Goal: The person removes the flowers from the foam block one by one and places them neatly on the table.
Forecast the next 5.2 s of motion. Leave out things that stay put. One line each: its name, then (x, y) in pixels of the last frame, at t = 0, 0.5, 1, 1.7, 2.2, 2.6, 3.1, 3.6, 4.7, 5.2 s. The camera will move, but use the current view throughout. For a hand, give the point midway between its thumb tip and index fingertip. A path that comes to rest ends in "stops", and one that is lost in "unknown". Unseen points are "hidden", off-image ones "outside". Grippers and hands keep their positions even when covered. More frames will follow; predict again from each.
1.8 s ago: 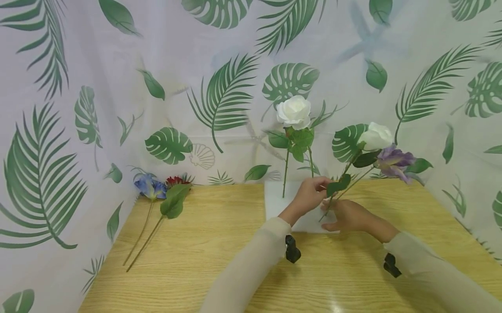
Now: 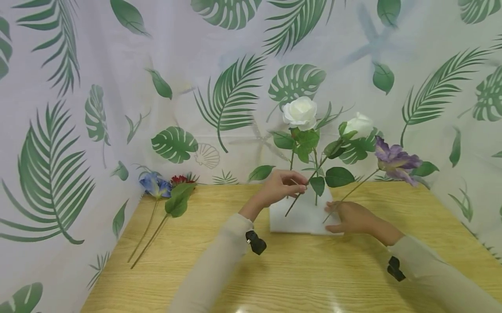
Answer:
small white rose with dark leaves: (323, 162) (298, 153) (269, 151) (236, 156) (209, 162) (196, 171) (191, 184) (189, 193) (190, 207) (189, 210)
left hand: (310, 184) (289, 177) (269, 177) (237, 183) (213, 186) (201, 193) (197, 201) (196, 208) (198, 216) (196, 220)

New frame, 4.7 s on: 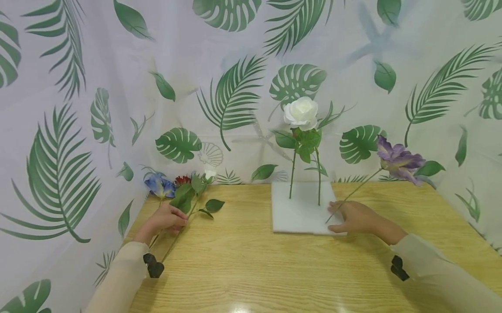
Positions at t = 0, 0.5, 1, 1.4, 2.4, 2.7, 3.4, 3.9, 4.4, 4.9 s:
left hand: (201, 216) (199, 220) (200, 220) (200, 219) (200, 217) (200, 213) (222, 190) (257, 174) (284, 170) (297, 172)

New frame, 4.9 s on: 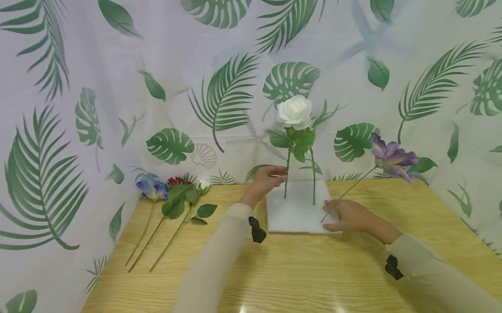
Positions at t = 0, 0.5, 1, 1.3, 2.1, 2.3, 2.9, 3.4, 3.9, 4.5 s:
large white rose: (291, 137) (291, 137) (291, 138) (292, 138) (285, 136) (286, 136) (280, 136) (267, 139) (266, 136) (259, 137)
left hand: (292, 171) (294, 171) (294, 174) (293, 177) (291, 175) (290, 175) (289, 175) (287, 175) (282, 174) (272, 175)

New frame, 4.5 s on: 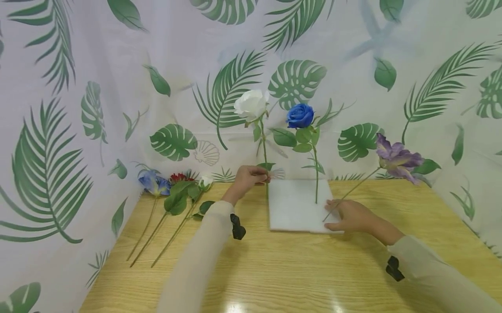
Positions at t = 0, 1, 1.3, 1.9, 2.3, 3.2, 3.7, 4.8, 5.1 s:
large white rose: (263, 135) (246, 142) (239, 143) (232, 147) (226, 154) (212, 168) (207, 178) (202, 192) (202, 196)
left hand: (274, 174) (246, 180) (239, 180) (226, 185) (217, 190) (206, 204) (202, 209) (198, 219) (197, 221)

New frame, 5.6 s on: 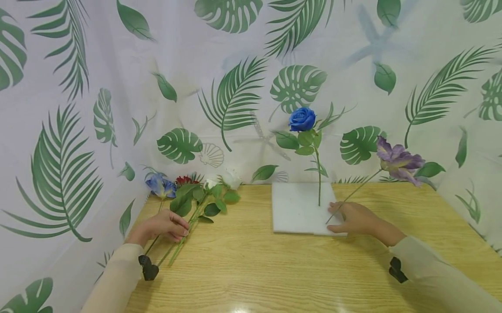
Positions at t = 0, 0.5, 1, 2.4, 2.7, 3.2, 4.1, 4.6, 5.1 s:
left hand: (202, 224) (201, 225) (203, 225) (203, 224) (203, 224) (209, 217) (271, 198) (317, 190) (340, 187)

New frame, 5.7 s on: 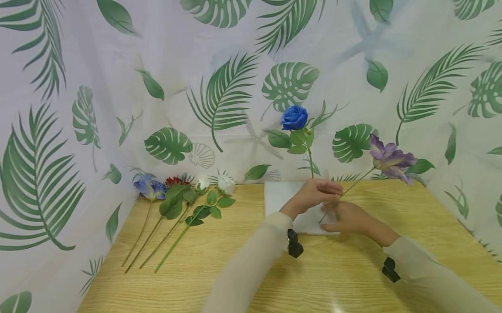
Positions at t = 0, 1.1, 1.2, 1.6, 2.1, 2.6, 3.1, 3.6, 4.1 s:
purple flower: (376, 166) (350, 166) (348, 166) (344, 168) (338, 176) (321, 171) (310, 163) (298, 162) (275, 160)
left hand: (340, 190) (331, 193) (330, 194) (328, 196) (326, 196) (327, 195) (323, 189) (309, 187) (283, 185)

